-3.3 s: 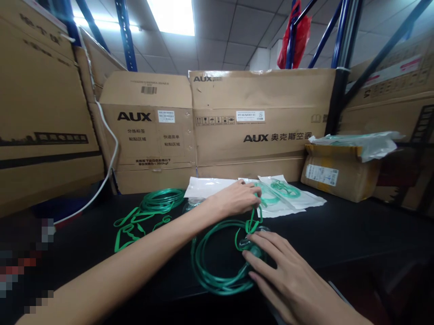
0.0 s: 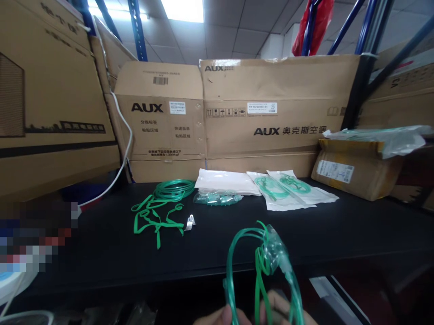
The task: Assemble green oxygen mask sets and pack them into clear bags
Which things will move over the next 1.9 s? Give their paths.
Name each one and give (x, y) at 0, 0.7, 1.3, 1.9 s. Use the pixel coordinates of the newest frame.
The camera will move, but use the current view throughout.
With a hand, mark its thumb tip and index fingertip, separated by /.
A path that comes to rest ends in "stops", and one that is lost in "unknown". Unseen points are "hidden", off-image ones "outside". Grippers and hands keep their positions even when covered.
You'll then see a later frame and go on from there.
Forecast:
green oxygen mask with coiled tubing: hidden (267, 248) (290, 224) (298, 219)

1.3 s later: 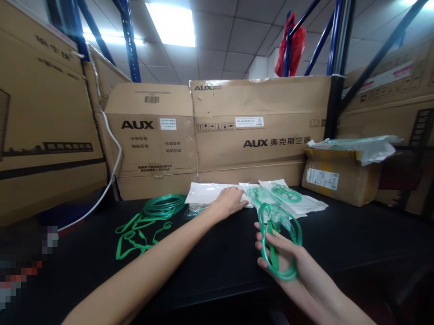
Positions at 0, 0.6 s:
left hand: (247, 202)/(244, 195) (236, 192)/(237, 192)

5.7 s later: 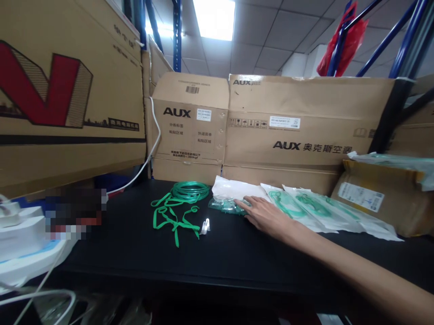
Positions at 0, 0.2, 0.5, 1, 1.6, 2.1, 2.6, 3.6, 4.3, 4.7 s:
clear green oxygen mask: (235, 208) (235, 208) (237, 210) (241, 242) (240, 241) (245, 241) (254, 240) (250, 242) (253, 240) (259, 223)
metal nose clip: (205, 226) (205, 226) (205, 226) (205, 226) (218, 228) (232, 230) (239, 238) (236, 236) (245, 231) (257, 213)
right hand: (250, 213)/(235, 202) (248, 215)/(238, 206) (243, 217)/(238, 209) (242, 248)/(234, 231) (242, 246)/(233, 231) (247, 253)/(238, 228) (251, 254)/(244, 237) (245, 260)/(242, 237) (249, 232)/(250, 232) (262, 218)/(272, 223)

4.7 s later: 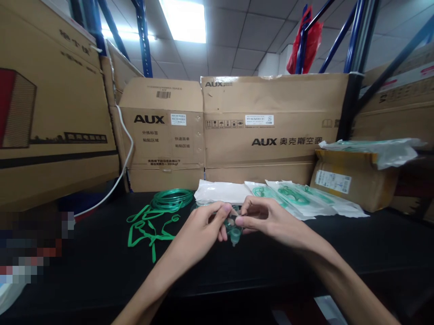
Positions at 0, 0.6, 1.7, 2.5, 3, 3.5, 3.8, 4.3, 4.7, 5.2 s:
clear green oxygen mask: (233, 226) (230, 223) (225, 220) (223, 218) (224, 213) (222, 215) (224, 216) (226, 215) (228, 215) (228, 218)
left hand: (234, 205)/(232, 227) (236, 226)/(231, 228) (227, 223)/(223, 222) (224, 213)/(223, 211) (228, 212)/(230, 206) (229, 210)/(230, 205) (228, 208)/(230, 205) (227, 213)/(228, 209) (227, 222)/(227, 216) (227, 223)/(227, 222)
right hand: (233, 220)/(246, 223) (237, 220)/(245, 228) (225, 218)/(225, 215) (225, 219)/(228, 217) (228, 214)/(229, 214) (228, 216)/(230, 221) (226, 221)/(228, 223) (229, 220)/(228, 218) (232, 223)/(234, 222) (232, 225)/(233, 225)

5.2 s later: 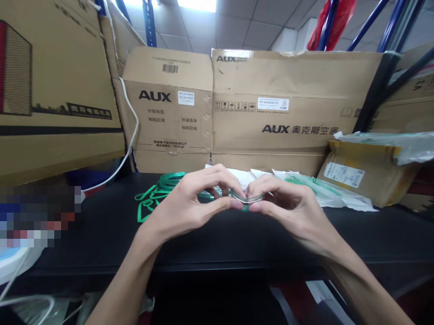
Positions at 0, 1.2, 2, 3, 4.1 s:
clear green oxygen mask: (244, 199) (245, 200) (246, 200) (247, 203) (252, 194)
left hand: (242, 204)/(243, 203) (247, 202)/(244, 206) (257, 204)/(248, 209) (245, 208)/(247, 214) (247, 181)/(248, 198)
right hand: (248, 206)/(250, 206) (247, 208)/(251, 209) (248, 207)/(251, 215) (252, 208)/(252, 219) (243, 195)/(241, 181)

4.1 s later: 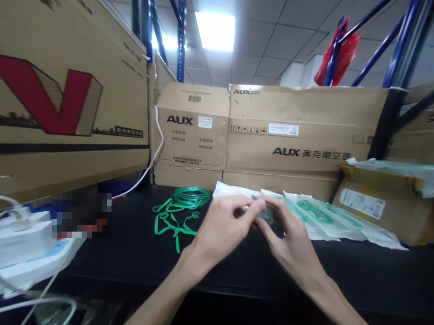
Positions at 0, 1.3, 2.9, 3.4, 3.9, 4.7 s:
clear green oxygen mask: (263, 215) (260, 257) (259, 251) (259, 251) (259, 251) hidden
green elastic strap: hidden (183, 228) (220, 241) (220, 241) (220, 241) (214, 238)
left hand: (262, 203)/(262, 219) (196, 223)/(193, 223) unknown
right hand: (258, 216)/(256, 203) (260, 247)/(251, 231) unknown

